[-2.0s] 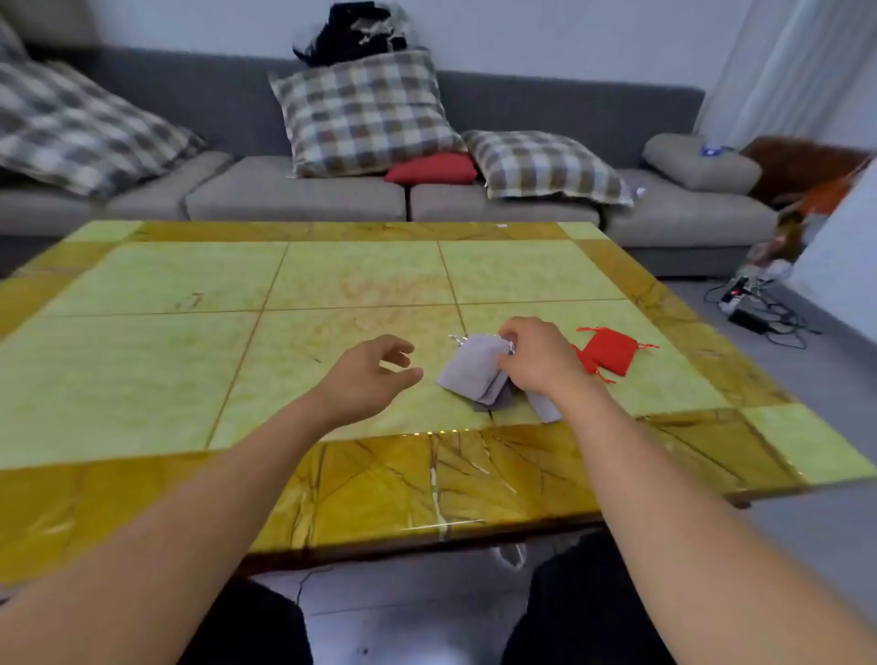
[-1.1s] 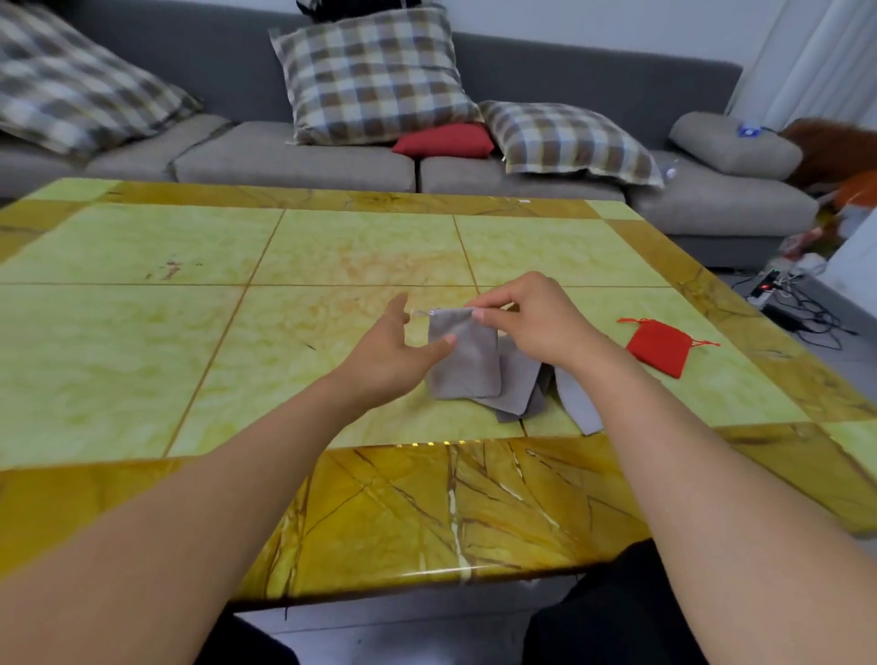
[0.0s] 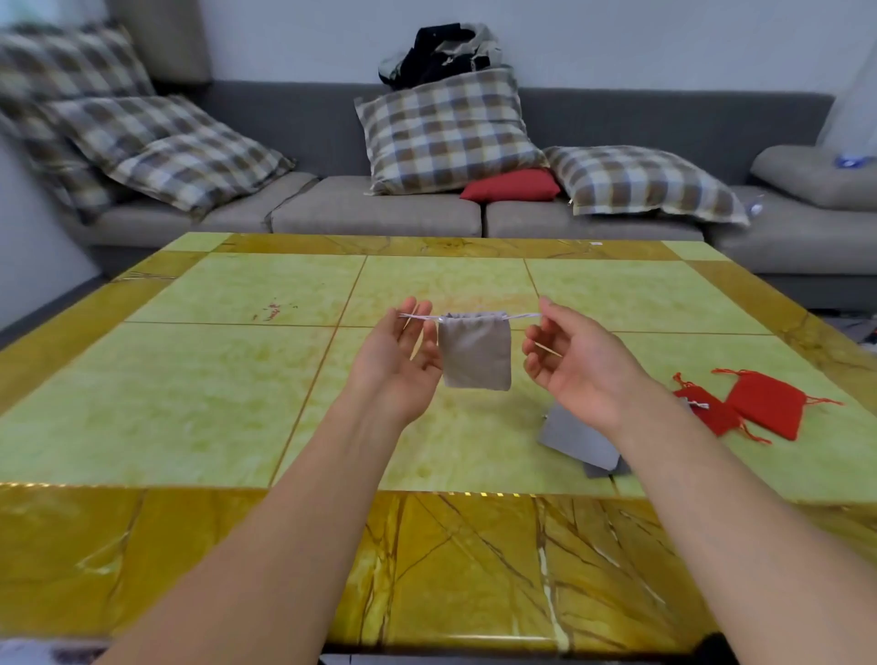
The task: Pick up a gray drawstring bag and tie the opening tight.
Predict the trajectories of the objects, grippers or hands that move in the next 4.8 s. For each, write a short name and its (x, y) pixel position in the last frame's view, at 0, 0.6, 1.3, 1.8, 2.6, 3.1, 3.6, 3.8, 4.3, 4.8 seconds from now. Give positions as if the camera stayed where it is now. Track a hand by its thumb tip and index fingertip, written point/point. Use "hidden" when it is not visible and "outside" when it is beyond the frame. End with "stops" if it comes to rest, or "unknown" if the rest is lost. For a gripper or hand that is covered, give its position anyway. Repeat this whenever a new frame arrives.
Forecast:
light gray drawstring bag: (476, 352) (463, 348) (456, 403) (463, 440) (445, 391) (488, 405) (461, 413) (479, 396) (476, 350) (476, 322)
left hand: (405, 310)/(424, 302) (369, 289)/(382, 297) (456, 304)/(478, 323) (488, 326)/(499, 346) (470, 325)/(482, 327) (461, 332)/(463, 317) (476, 325)/(480, 309) (460, 309)/(471, 306) (404, 278)/(431, 304) (434, 303)/(442, 347)
right hand: (538, 304)/(547, 326) (565, 294)/(581, 317) (496, 303)/(490, 302) (488, 318)/(481, 315) (475, 351)/(475, 354) (471, 344)/(481, 333) (481, 327)/(463, 337) (501, 311)/(489, 328) (556, 283)/(568, 312) (525, 315)/(545, 342)

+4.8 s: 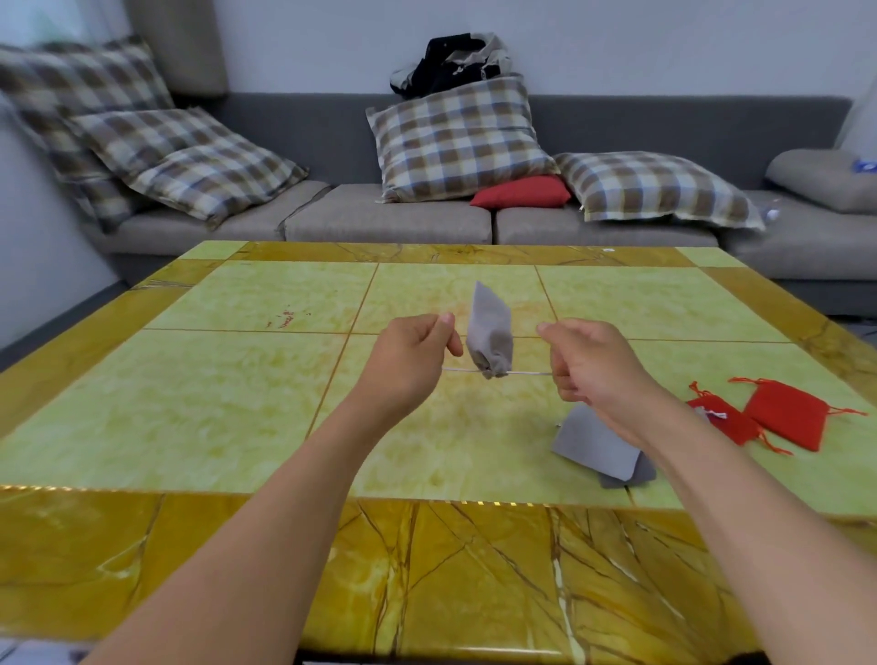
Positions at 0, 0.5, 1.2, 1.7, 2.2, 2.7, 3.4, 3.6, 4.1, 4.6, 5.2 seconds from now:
light gray drawstring bag: (489, 330) (507, 419) (475, 407) (475, 408) (480, 427) (484, 430) (491, 412) (490, 415) (477, 414) (475, 411) (485, 415)
left hand: (446, 311)/(455, 355) (491, 400)/(474, 419) (480, 338)/(501, 360) (485, 342)/(499, 355) (497, 363)/(505, 371) (498, 366)/(501, 353) (494, 337)/(511, 355) (481, 330)/(510, 352) (493, 344)/(507, 356) (487, 341)/(498, 350) (491, 352)/(499, 346)
right hand: (538, 324)/(558, 351) (498, 388)/(530, 412) (509, 357)/(518, 385) (497, 339)/(494, 339) (501, 355)/(505, 360) (502, 344)/(504, 354) (508, 326)/(506, 339) (506, 329)/(502, 338) (504, 332)/(489, 326) (516, 335)/(506, 347) (506, 366)/(504, 371)

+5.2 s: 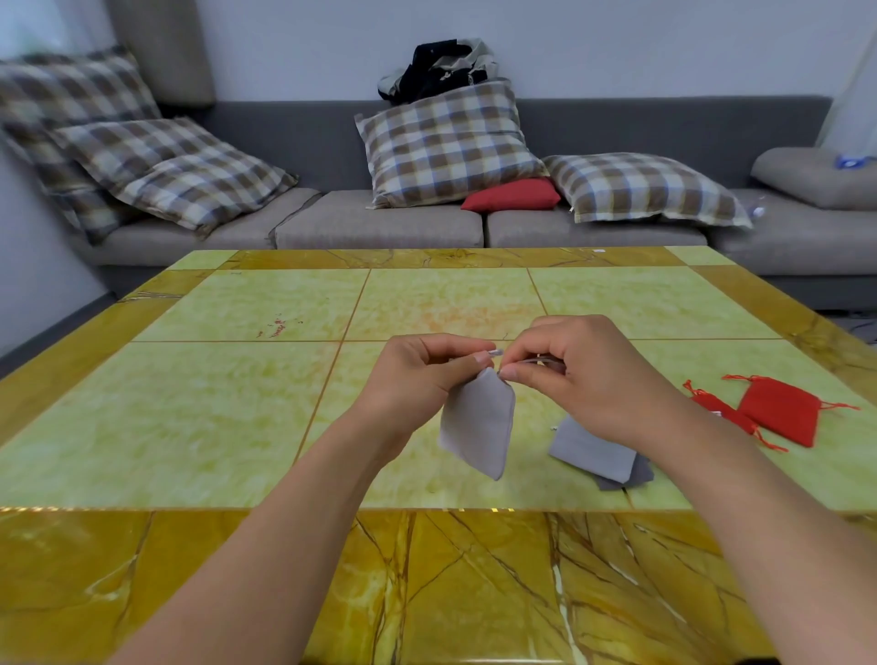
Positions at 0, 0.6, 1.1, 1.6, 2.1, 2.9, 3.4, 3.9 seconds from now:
light gray drawstring bag: (480, 421) (519, 456) (525, 418) (501, 414) (509, 417) (522, 424) (520, 407) (505, 370)
left hand: (484, 357)/(493, 351) (516, 405)/(520, 352) (502, 362)/(505, 327) (489, 349)/(499, 344) (491, 352)/(490, 338) (505, 373)/(516, 366) (496, 351)/(503, 350) (454, 325)/(470, 332)
right hand: (500, 371)/(498, 376) (502, 388)/(498, 382) (509, 358)/(506, 358) (500, 359)/(490, 363) (500, 355)/(479, 362) (505, 353)/(505, 378) (511, 336)/(520, 362) (525, 318)/(514, 340)

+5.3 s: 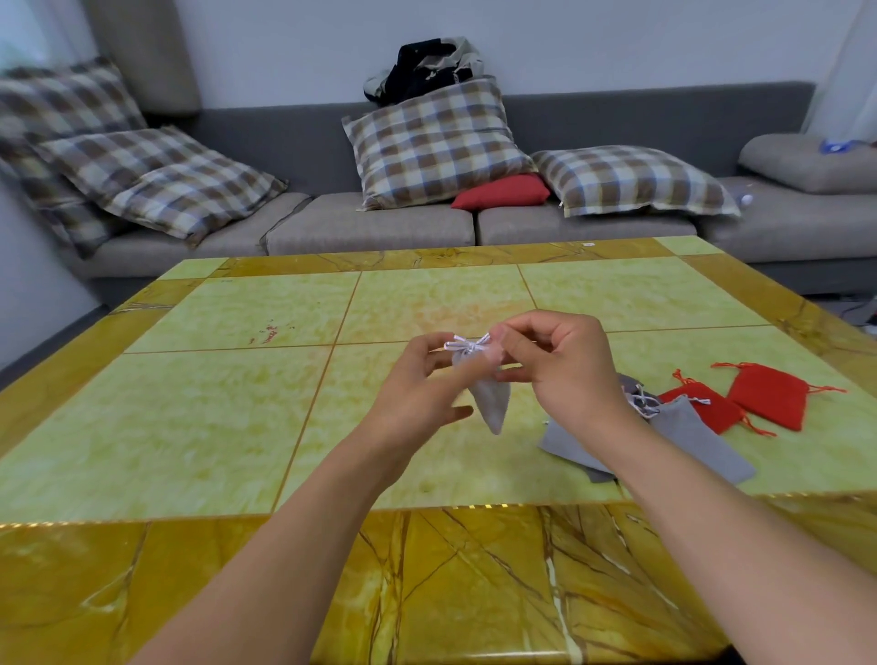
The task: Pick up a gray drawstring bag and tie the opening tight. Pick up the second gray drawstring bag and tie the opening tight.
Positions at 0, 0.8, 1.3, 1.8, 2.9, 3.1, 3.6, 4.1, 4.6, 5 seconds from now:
light gray drawstring bag: (488, 392) (339, 423) stops
light gray drawstring bag: (571, 444) (587, 427) (550, 408) (558, 427) (651, 387) stops
small dark gray drawstring bag: (628, 385) (628, 385) (628, 385) (628, 385) (541, 346) (488, 355) (480, 368) (476, 363) (506, 380) (493, 378)
left hand: (490, 352)/(469, 343) (474, 386)/(467, 352) (549, 456)/(515, 369) (537, 455)/(529, 422) (527, 343)/(534, 356) (480, 339)/(481, 330) (442, 321)/(475, 339) (400, 306)/(430, 326) (435, 303)/(464, 341) (468, 333)/(484, 321)
right hand: (497, 331)/(491, 339) (618, 396)/(637, 397) (556, 376)/(560, 378) (578, 452)/(604, 433) (547, 320)/(543, 293) (504, 337)/(506, 313) (506, 329)/(508, 354) (530, 292)/(546, 304) (542, 289)/(551, 320) (513, 323)/(510, 300)

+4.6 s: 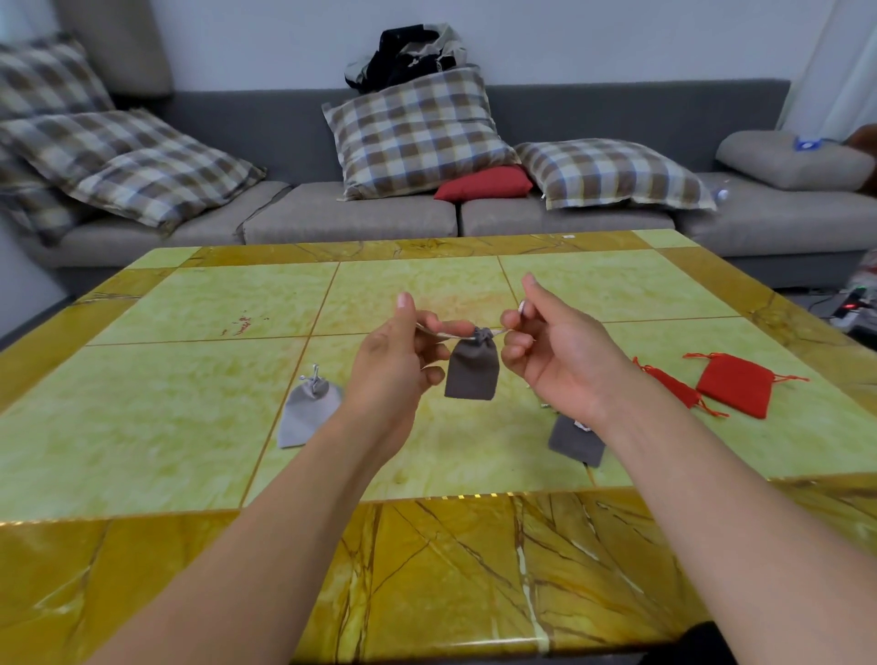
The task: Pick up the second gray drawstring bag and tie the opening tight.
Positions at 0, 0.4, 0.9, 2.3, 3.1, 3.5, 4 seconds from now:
small dark gray drawstring bag: (473, 369) (454, 368) (469, 390) (461, 401) (461, 412) (479, 390) (452, 345)
left hand: (407, 291)/(436, 330) (441, 322)/(457, 310) (447, 338)/(461, 351) (459, 332)/(468, 336) (456, 349)/(479, 333) (462, 337)/(468, 328) (415, 300)/(435, 294)
right hand: (515, 278)/(523, 309) (486, 312)/(484, 289) (451, 346)/(447, 332) (466, 360)/(463, 355) (465, 354)/(451, 356) (479, 331)/(473, 338) (505, 283)/(501, 285)

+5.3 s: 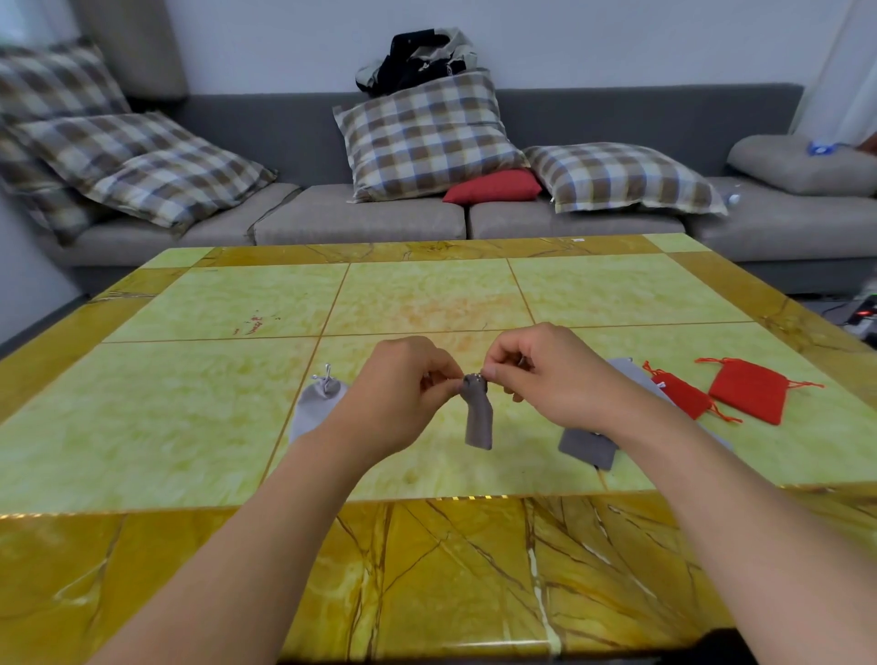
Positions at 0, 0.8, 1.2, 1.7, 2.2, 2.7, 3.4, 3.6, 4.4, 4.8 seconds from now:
small dark gray drawstring bag: (477, 413) (457, 389) (455, 401) (453, 403) (445, 402) (466, 436) (479, 400) (470, 403) (475, 406) (473, 411)
left hand: (462, 379)/(464, 379) (469, 342)/(485, 361) (472, 355)/(483, 363) (467, 357)/(475, 364) (457, 348)/(457, 330) (485, 392)/(480, 364) (472, 352)/(478, 333) (468, 351)/(477, 344) (463, 351)/(458, 341) (466, 360)/(464, 352)
right hand: (482, 366)/(485, 381) (479, 359)/(488, 375) (484, 357)/(476, 342) (478, 356)/(478, 356) (476, 343)/(478, 338) (473, 382)/(464, 378) (485, 355)/(487, 354) (483, 357)/(479, 357) (469, 349)/(461, 370) (472, 355)/(461, 370)

